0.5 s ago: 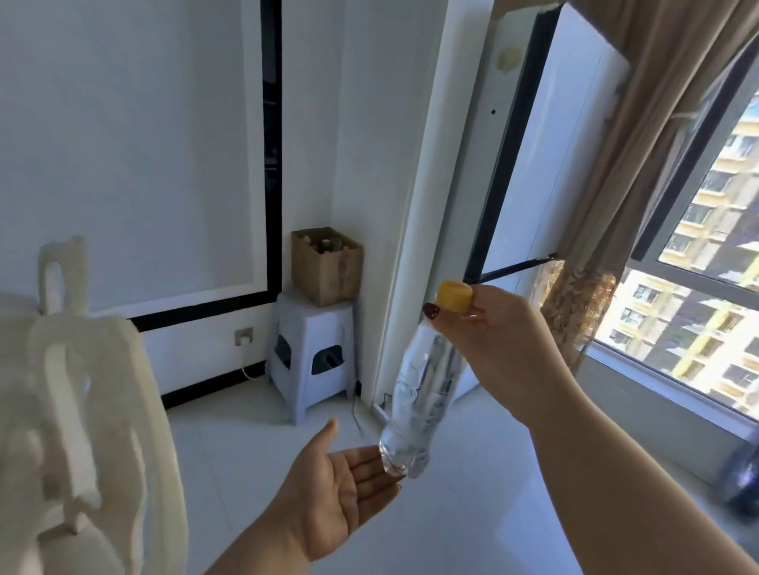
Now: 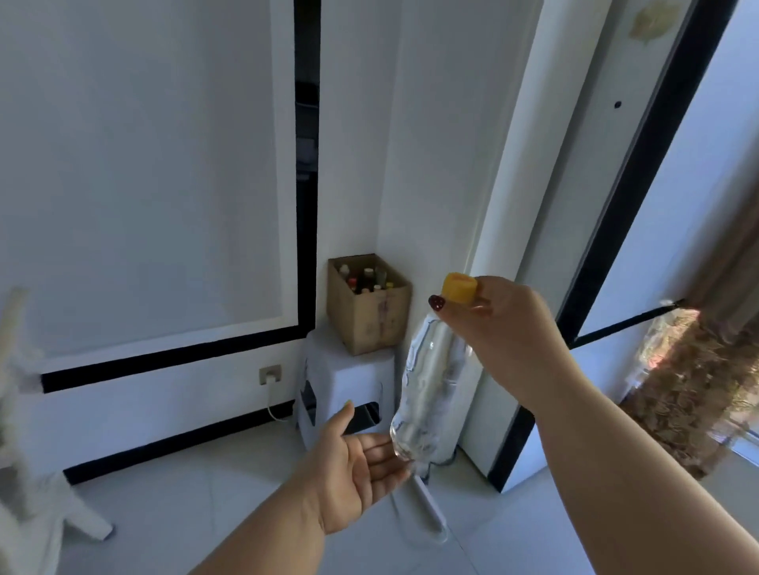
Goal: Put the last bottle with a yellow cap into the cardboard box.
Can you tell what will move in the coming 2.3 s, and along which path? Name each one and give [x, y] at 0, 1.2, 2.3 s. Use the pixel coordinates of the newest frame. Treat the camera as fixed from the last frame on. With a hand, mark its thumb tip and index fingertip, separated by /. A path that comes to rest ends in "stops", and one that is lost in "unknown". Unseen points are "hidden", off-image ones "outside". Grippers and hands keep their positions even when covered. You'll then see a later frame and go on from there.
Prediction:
clear plastic bottle with yellow cap: [432, 372] [375, 241] [371, 290]
left hand: [350, 405]/[399, 446] [337, 232]/[351, 244] [331, 250]/[345, 260]
right hand: [437, 297]/[446, 309] [375, 229]/[377, 231] [369, 289]/[369, 288]

